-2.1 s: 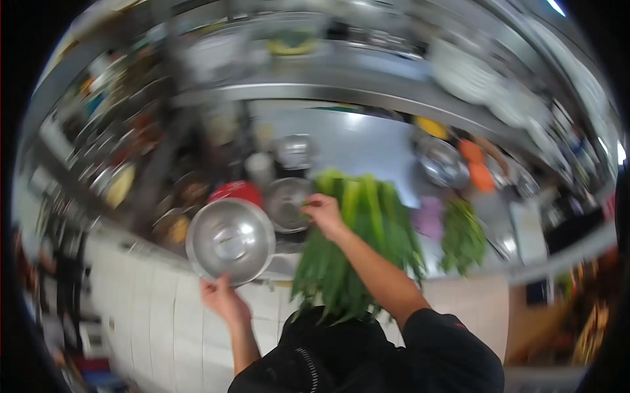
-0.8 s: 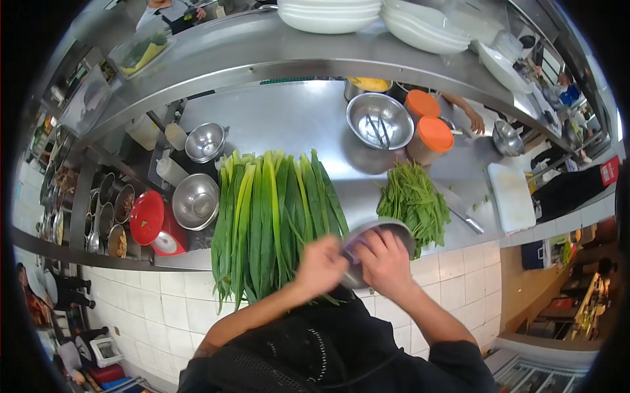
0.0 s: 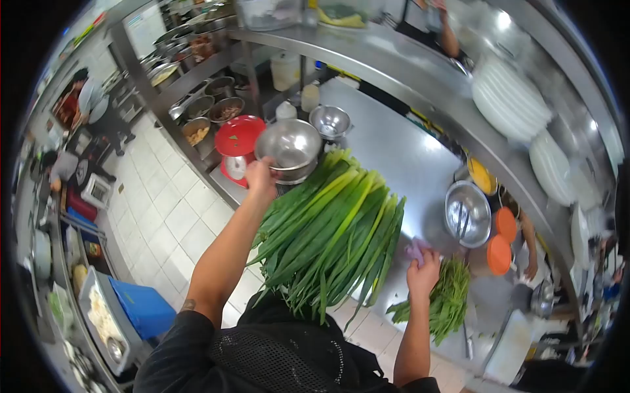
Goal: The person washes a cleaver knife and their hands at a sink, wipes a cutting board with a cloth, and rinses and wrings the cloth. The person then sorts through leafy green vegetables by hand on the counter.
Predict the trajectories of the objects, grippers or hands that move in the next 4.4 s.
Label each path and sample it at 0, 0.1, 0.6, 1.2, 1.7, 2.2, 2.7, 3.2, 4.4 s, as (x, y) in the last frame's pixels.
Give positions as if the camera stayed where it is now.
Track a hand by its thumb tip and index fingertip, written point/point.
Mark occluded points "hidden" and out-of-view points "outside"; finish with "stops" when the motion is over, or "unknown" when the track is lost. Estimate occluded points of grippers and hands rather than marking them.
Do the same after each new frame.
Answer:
large stainless steel bowl: (288, 145) (295, 151) (291, 159) stops
purple cloth: (417, 253) (408, 252) (369, 182) (208, 155) (238, 125) (299, 143) (294, 211) (219, 147) (291, 341)
left hand: (270, 158)/(269, 160) (275, 158)/(276, 164) (233, 158)/(236, 159) (242, 152)/(244, 150) (225, 175)/(224, 167) (217, 127)/(218, 124) (225, 106)/(226, 107) (218, 133)/(222, 135) (210, 345)/(215, 346)
right hand: (419, 262)/(425, 248) (411, 259)/(416, 245) (368, 183)/(372, 167) (205, 158)/(199, 157) (228, 134)/(226, 125) (290, 138)/(296, 125) (289, 205)/(297, 195) (219, 143)/(215, 139) (297, 338)/(294, 330)

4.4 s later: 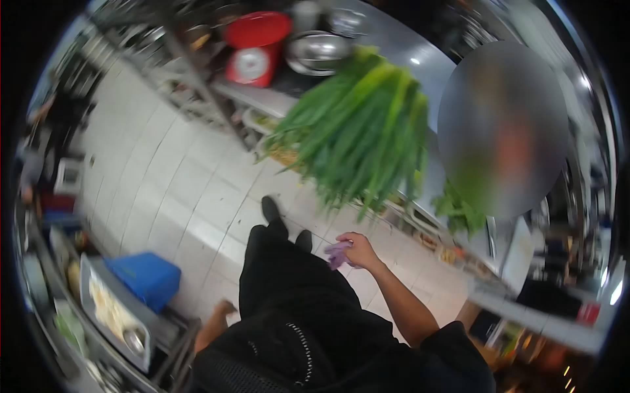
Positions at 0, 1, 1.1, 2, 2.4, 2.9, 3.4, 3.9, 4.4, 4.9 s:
purple cloth: (339, 253) hidden hidden (437, 155) stops
single green leaf with long stem: (252, 155) (252, 155) (252, 155) hidden hidden (383, 280) (507, 267) hidden hidden hidden
left hand: (238, 290)/(242, 290) (249, 185)/(248, 180) (252, 177)/(253, 171) (238, 236)/(234, 236) (239, 230)/(237, 229) (379, 285)/(376, 277) (478, 276)/(479, 275) (493, 191)/(492, 188) (511, 205)/(512, 199) (516, 217)/(517, 212)
right hand: (347, 248)/(341, 239) (438, 167)/(437, 163) (437, 166)/(437, 162) (434, 166)/(435, 163) (431, 167)/(433, 161) (400, 279)/(386, 278) (511, 261)/(513, 254) (502, 215)/(504, 211) (504, 246)/(506, 241) (510, 241)/(512, 235)

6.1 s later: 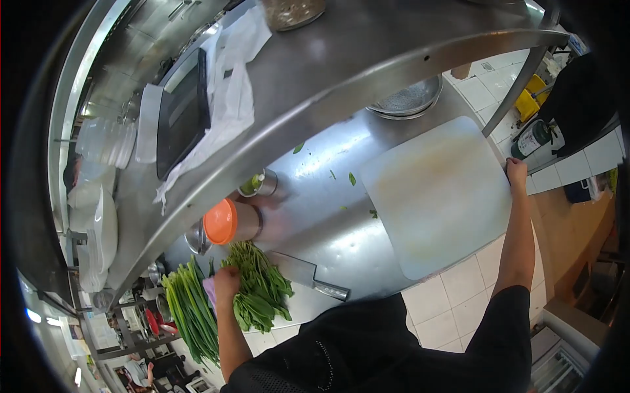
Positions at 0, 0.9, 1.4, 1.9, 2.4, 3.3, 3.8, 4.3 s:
left hand: (235, 270)/(234, 267) (303, 183)/(302, 176) (232, 307)/(227, 301) (201, 355)/(200, 334) (294, 356)/(301, 348) (352, 339)/(355, 333) (527, 224)/(529, 224) (547, 167)/(548, 170)
right hand: (511, 161)/(511, 157) (346, 190)/(343, 185) (316, 249)/(310, 244) (270, 304)/(264, 295) (286, 347)/(284, 346) (449, 336)/(450, 328) (550, 273)/(547, 266) (540, 326)/(537, 328)

